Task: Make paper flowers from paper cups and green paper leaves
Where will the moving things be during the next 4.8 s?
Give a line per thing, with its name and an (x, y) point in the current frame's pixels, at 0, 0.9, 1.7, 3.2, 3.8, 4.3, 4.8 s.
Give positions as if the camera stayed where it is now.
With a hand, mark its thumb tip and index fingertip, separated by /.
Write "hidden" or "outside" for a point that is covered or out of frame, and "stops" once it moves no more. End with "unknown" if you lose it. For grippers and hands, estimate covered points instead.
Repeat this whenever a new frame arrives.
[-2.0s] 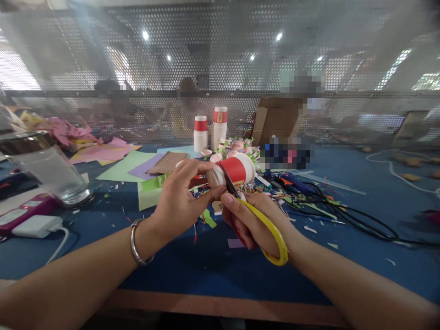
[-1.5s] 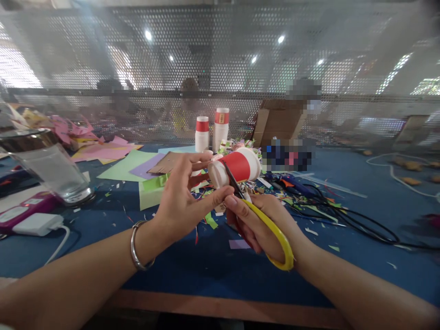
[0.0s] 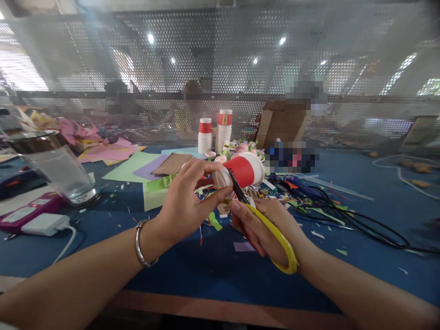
left hand: (233, 190)/(226, 173) (232, 179)/(218, 176) (230, 192)/(223, 173) (228, 178)/(222, 166) (231, 188)/(219, 177) stops

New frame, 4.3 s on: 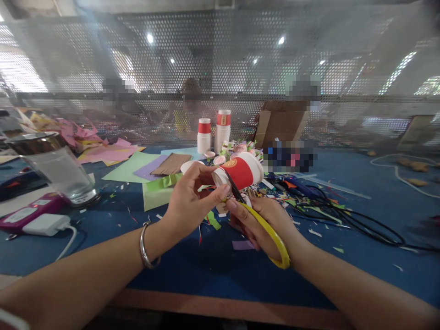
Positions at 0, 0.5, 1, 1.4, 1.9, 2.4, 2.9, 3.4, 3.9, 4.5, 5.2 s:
yellow and red handled scissors: (247, 210) (248, 210) (249, 210) (250, 208) (250, 207) (258, 197) (258, 193) (254, 193) (249, 195) (251, 198) (252, 200)
red and white paper cup: (241, 172) (242, 174) (243, 175) (246, 175) (247, 176) (243, 187) (240, 198) stops
round white paper cup base: hidden hidden hidden hidden hidden (214, 176) (213, 170) (221, 178) (219, 176) (223, 182) (224, 183)
left hand: (229, 188)/(218, 177) (232, 189)/(219, 179) (234, 193)/(222, 183) (234, 189)/(222, 179) (230, 189)/(222, 180) (216, 170)/(213, 164) (214, 171)/(213, 161) (225, 190)/(217, 165) (222, 190)/(214, 161) (224, 194)/(219, 169) (223, 192)/(219, 172)
right hand: (225, 199)/(240, 230) (223, 200)/(241, 230) (223, 199)/(240, 229) (223, 200)/(239, 227) (223, 200)/(241, 224) (232, 189)/(246, 214) (236, 187)/(248, 201) (230, 198)/(240, 194) (231, 197)/(241, 184) (241, 194)/(244, 192) (243, 196)/(249, 202)

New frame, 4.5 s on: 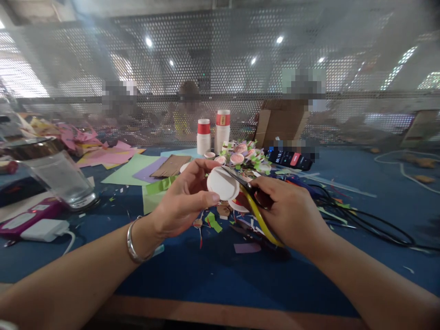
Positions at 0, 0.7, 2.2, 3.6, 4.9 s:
round white paper cup base: (223, 184) (222, 185) (222, 187) (225, 185) (228, 191)
left hand: (224, 197)/(218, 170) (223, 195)/(218, 174) (219, 188)/(220, 178) (218, 175)/(222, 167) (222, 190)/(228, 185)
right hand: (241, 195)/(245, 193) (244, 197)/(250, 203) (244, 199)/(242, 191) (246, 193)/(254, 199) (246, 197)/(256, 205)

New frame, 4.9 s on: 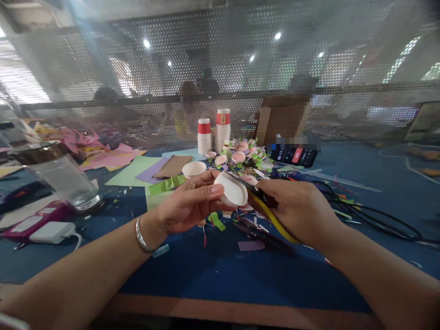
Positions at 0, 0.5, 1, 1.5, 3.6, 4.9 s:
yellow and red handled scissors: (260, 200) (261, 201) (259, 202) (259, 202) (280, 176) (304, 163)
red and white paper cup: (249, 190) (249, 190) (249, 190) (249, 190) (262, 172) hidden
round white paper cup base: (231, 190) (231, 192) (230, 193) (230, 192) (210, 220) (210, 220)
red and white paper cup: (194, 171) (194, 171) (194, 171) (194, 171) (196, 174) (213, 167)
left hand: (225, 188)/(231, 183) (223, 189)/(230, 184) (220, 189)/(237, 187) (219, 185)/(241, 189) (205, 181)/(190, 160) (215, 171)/(216, 173)
right hand: (249, 195)/(259, 202) (250, 194)/(265, 208) (248, 196)/(259, 206) (249, 197)/(244, 190) (266, 175)/(273, 179) (280, 157)/(289, 167)

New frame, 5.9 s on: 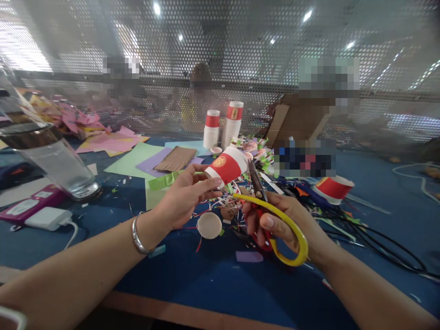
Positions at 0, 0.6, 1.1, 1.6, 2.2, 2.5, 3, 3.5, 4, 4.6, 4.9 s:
yellow and red handled scissors: (267, 209) (263, 224) (264, 223) (263, 222) (260, 221) (262, 223) (268, 225) (265, 222) (267, 227) stops
red and white paper cup: (228, 167) (233, 167) (234, 168) (231, 168) (231, 170) (232, 172) (244, 183) (241, 183) (245, 187) stops
left hand: (224, 178)/(212, 172) (231, 189)/(215, 167) (230, 184)/(208, 168) (228, 184)/(207, 171) (225, 185)/(206, 172) (226, 188)/(208, 174) (239, 201)/(224, 186) (239, 201)/(222, 188) (243, 206)/(229, 199) (234, 201)/(230, 195) (233, 201)/(234, 199)
right hand: (255, 222)/(245, 215) (239, 221)/(237, 226) (238, 217)/(236, 224) (235, 222)/(245, 229) (234, 219)/(242, 226) (235, 219)/(247, 230) (236, 213)/(249, 232) (236, 206)/(244, 231) (232, 208)/(249, 235) (232, 205)/(248, 237) (233, 202)/(246, 237)

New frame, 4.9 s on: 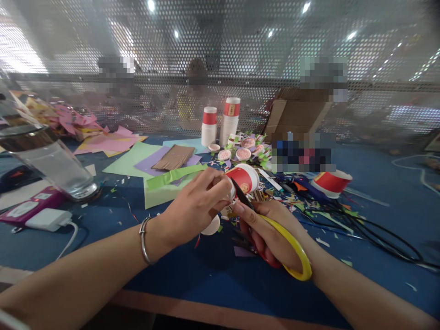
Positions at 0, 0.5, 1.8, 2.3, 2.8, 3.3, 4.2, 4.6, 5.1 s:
red and white paper cup: (240, 181) (244, 179) (242, 183) (240, 181) (242, 178) (240, 182) (244, 177) (243, 178) (249, 177)
left hand: (229, 197)/(230, 195) (232, 180)/(220, 180) (235, 189)/(222, 185) (232, 196)/(228, 182) (235, 188)/(218, 173) (237, 192)/(220, 186) (238, 195)/(220, 174) (239, 192)/(224, 181) (240, 191)/(224, 176)

